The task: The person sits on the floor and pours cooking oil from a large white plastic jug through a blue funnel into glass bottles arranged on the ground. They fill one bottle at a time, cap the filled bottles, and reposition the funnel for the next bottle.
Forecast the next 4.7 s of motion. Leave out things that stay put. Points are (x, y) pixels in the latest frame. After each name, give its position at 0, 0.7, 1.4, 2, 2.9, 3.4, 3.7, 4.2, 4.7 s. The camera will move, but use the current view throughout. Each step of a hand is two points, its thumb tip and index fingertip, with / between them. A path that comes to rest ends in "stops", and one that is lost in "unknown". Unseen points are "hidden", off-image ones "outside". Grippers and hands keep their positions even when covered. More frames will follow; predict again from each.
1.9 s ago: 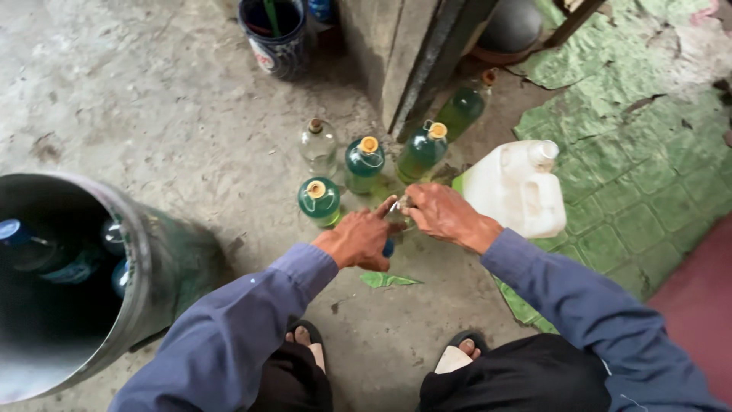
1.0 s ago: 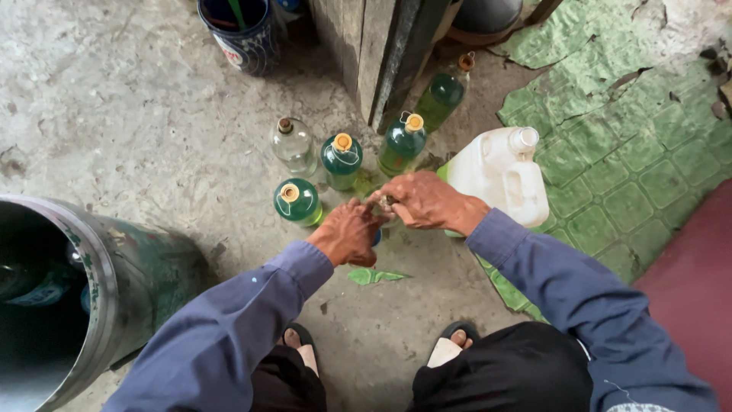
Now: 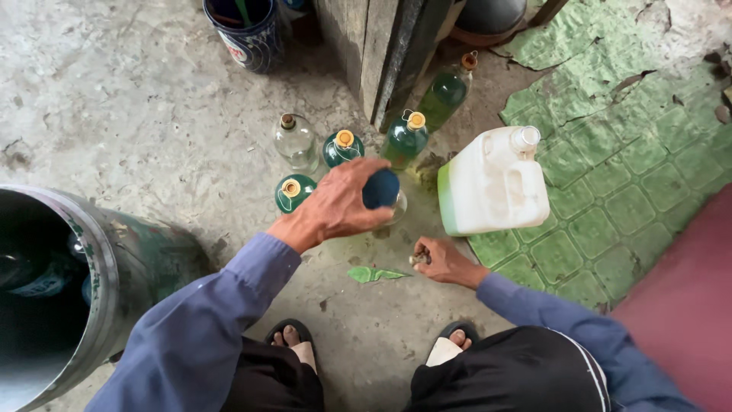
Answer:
large white plastic jug: (494, 183) (494, 183) (498, 176) (487, 186) (516, 215) (511, 218) (515, 215) (520, 216) (528, 217)
blue funnel: (380, 189) (394, 189) stops
small brown bottle stopper: (419, 259) (409, 248) (402, 255) stops
left hand: (386, 214)/(385, 163) (412, 220)/(396, 156) (556, 194)/(501, 194) (523, 197)/(493, 201) (477, 230)/(479, 230) (458, 232)/(461, 237) (457, 232)/(455, 237) (454, 232)/(457, 240) (456, 232)/(456, 246)
right hand: (412, 266)/(415, 251) (404, 254)/(407, 238) (525, 207)/(511, 200) (494, 216)/(496, 187) (571, 196)/(545, 198) (572, 196)/(543, 199) (579, 191)/(552, 194) (589, 191)/(562, 195) (600, 191)/(576, 195)

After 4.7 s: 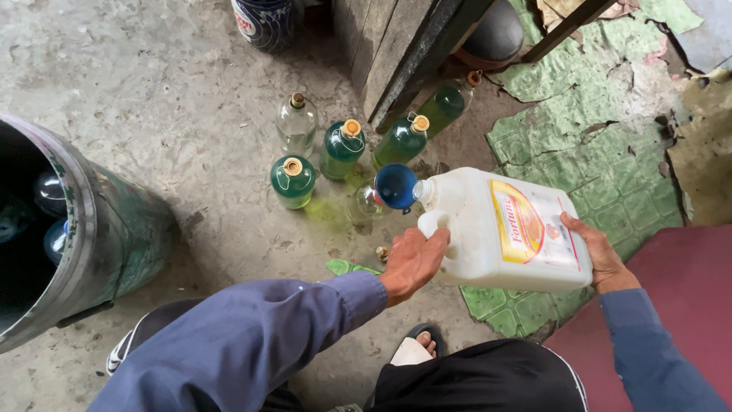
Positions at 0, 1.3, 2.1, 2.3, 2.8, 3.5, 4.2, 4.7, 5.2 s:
large white plastic jug: (506, 230) (515, 228) (519, 228) stops
right hand: (567, 217)/(545, 218) (580, 210)/(561, 212) (585, 209)/(565, 211) (585, 209)/(565, 211) (587, 209)/(567, 210) stops

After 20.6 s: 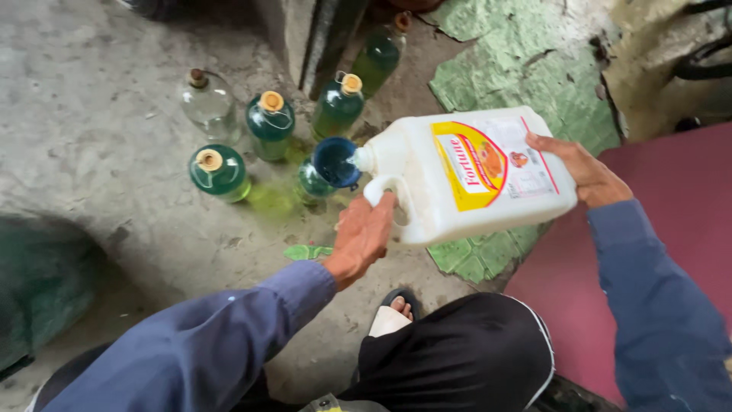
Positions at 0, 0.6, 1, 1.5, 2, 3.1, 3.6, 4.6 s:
large white plastic jug: (472, 174) (477, 173) (476, 174) (476, 173) (476, 174) (456, 185) (456, 188) (468, 179)
left hand: (392, 194)/(390, 216) (392, 196)/(390, 217) (392, 190)/(378, 197) (392, 191)/(377, 199) (392, 189)/(378, 198) (400, 195)/(375, 198) (402, 200)/(376, 200) (395, 194)/(371, 198)
right hand: (533, 140)/(517, 149) (534, 138)/(518, 148) (535, 139)/(520, 147) (536, 139)/(521, 148) (533, 139)/(519, 147) (510, 166)/(492, 170) (510, 168)/(492, 171) (525, 151)/(508, 155)

